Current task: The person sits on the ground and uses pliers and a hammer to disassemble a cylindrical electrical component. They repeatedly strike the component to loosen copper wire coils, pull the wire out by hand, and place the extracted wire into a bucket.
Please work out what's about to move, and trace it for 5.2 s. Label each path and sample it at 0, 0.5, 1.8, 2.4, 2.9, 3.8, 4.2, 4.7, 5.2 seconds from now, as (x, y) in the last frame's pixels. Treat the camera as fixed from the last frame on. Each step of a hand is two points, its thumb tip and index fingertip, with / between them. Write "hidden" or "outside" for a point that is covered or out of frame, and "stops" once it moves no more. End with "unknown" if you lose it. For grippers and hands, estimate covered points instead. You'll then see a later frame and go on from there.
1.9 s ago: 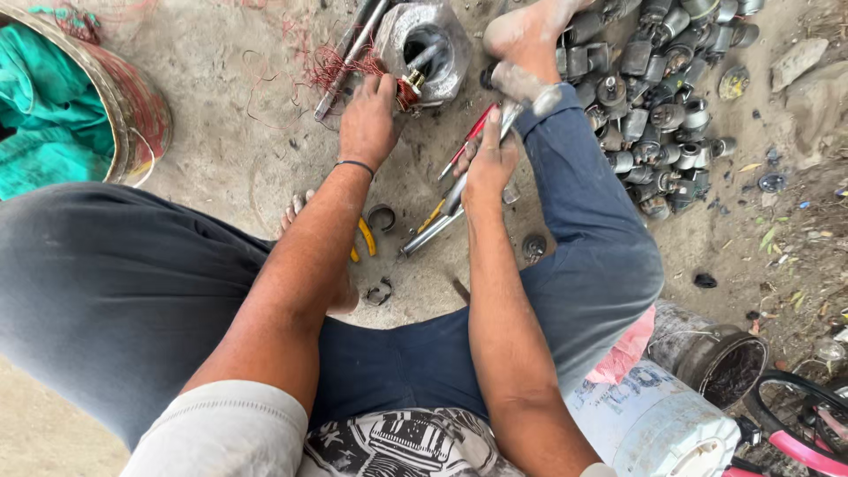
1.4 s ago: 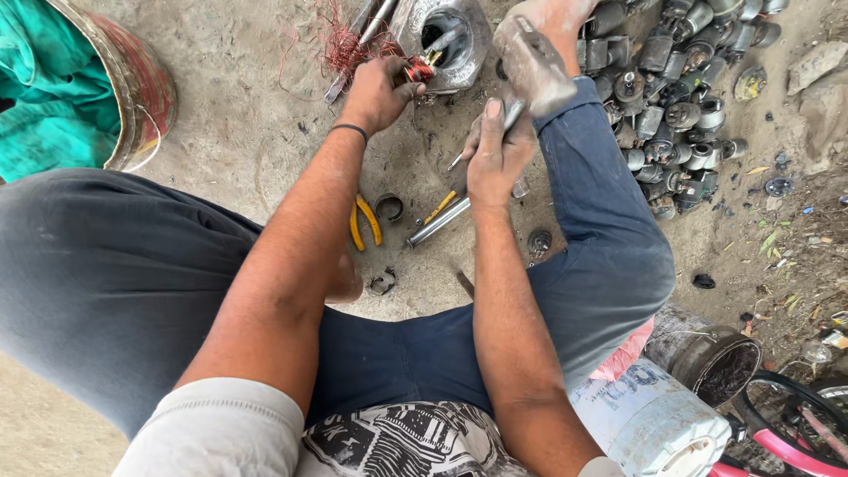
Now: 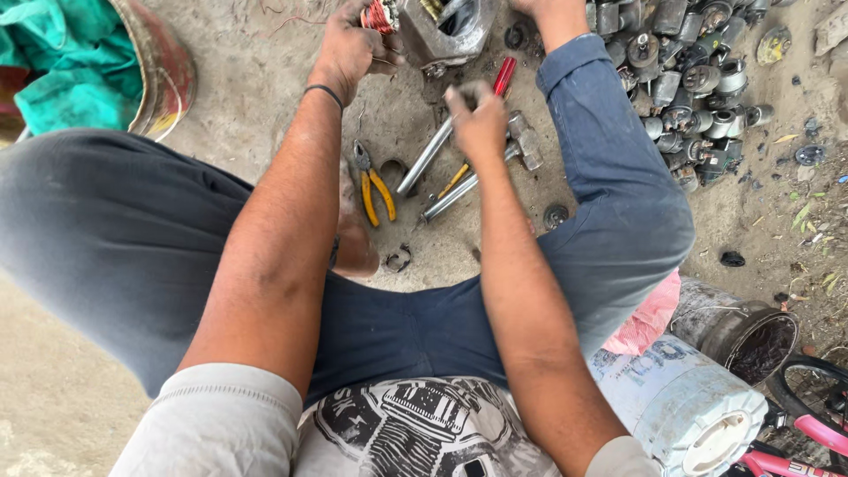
small spool wound with copper wire: (380, 15) hidden (402, 126) (439, 76) (460, 54) (442, 16) outside (463, 86) (486, 131)
loose tangle of copper wire: hidden hidden (422, 15) (431, 126) (424, 170) (406, 118) (407, 105) (411, 146) (402, 135)
left hand: (381, 44)/outside outside (370, 143)/(390, 118) (435, 83)/(441, 85) (434, 65)/(454, 21) (421, 37)/outside (431, 39)/outside (430, 111)/(492, 32) (427, 32)/(438, 33)
right hand: (450, 99)/(459, 101) (442, 9)/outside (428, 153)/(421, 82) (455, 109)/(466, 97) (451, 108)/(447, 115) (450, 111)/(469, 78) (460, 109)/(480, 74) (466, 105)/(496, 65) (490, 152)/(521, 115)

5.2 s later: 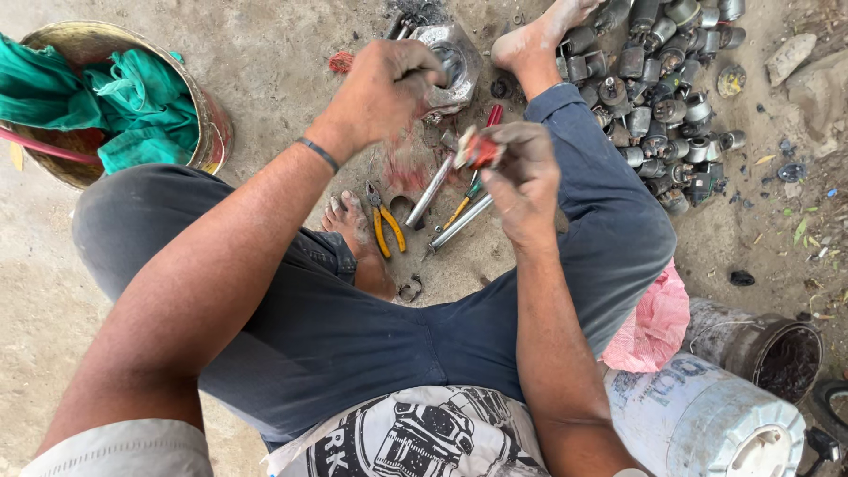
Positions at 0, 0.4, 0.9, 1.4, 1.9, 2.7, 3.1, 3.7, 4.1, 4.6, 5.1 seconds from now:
small spool wound with copper wire: (478, 150) (497, 129) (521, 129) (497, 131) (535, 126) (504, 151) (489, 149) (525, 135) (492, 147) (495, 135) (486, 140)
loose tangle of copper wire: (409, 170) (428, 150) (435, 162) (433, 153) (467, 147) (470, 137) (472, 132) (459, 136) (430, 184) (445, 166) (417, 145)
left hand: (425, 80)/(434, 81) (410, 95)/(439, 40) (385, 20)/(390, 6) (412, 94)/(427, 24) (436, 108)/(456, 111) (471, 152)/(514, 89) (441, 90)/(445, 102) (382, 75)/(405, 3) (459, 151)/(473, 131) (431, 149)/(460, 141) (374, 88)/(393, 71)
right hand: (483, 166)/(505, 134) (494, 149)/(518, 120) (528, 143)/(535, 111) (497, 152)/(508, 117) (530, 139)/(546, 109) (506, 168)/(521, 141) (494, 165)/(507, 137) (526, 152)/(543, 129) (496, 163)/(497, 134) (481, 147)/(491, 120) (481, 155)/(490, 122)

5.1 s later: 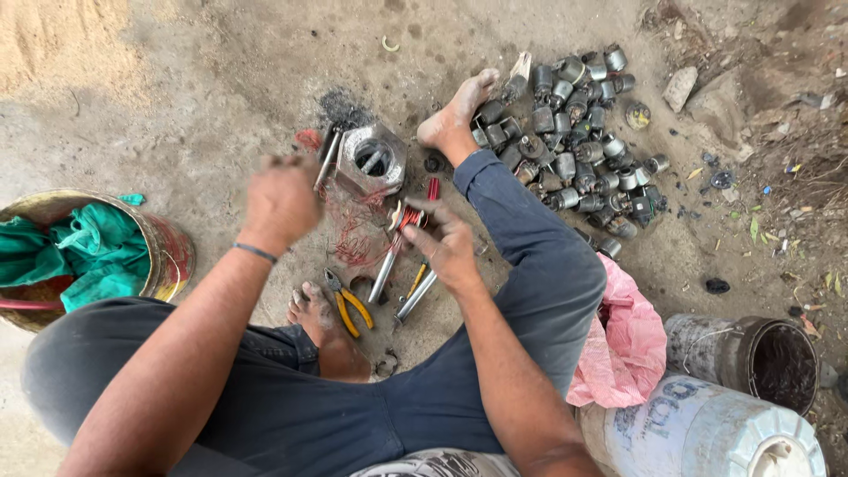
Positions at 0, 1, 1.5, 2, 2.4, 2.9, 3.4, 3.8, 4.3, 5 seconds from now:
small spool wound with copper wire: (408, 219) (386, 234) (403, 219) (381, 219) (371, 203) (396, 208) (434, 211) (431, 201) (384, 235) (394, 223)
loose tangle of copper wire: (352, 233) (364, 243) (368, 233) (355, 263) (344, 245) (338, 260) (365, 205) (363, 227) (349, 259) (351, 231)
left hand: (304, 195)/(319, 177) (359, 191)/(368, 190) (341, 232)/(358, 205) (377, 235)/(384, 198) (369, 220)/(364, 190) (386, 228)/(390, 177) (387, 245)/(401, 236) (303, 166)/(313, 173) (344, 207)/(369, 170) (319, 152)/(333, 156)
right hand: (406, 232)/(409, 202) (387, 245)/(391, 222) (400, 227)/(408, 209) (392, 229)/(396, 217) (413, 203)/(413, 194) (394, 216)/(400, 199) (434, 213)/(437, 201) (433, 214)/(438, 196) (388, 242)/(393, 221) (399, 232)/(405, 210)

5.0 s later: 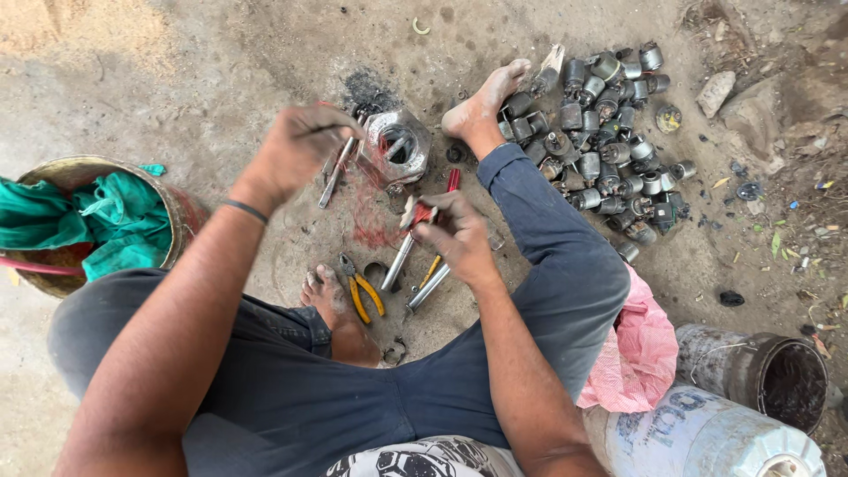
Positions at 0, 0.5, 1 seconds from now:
loose tangle of copper wire: (376, 219) (403, 214) (383, 245)
left hand: (349, 136)/(363, 141) (308, 162)/(320, 109) (395, 219)/(411, 197)

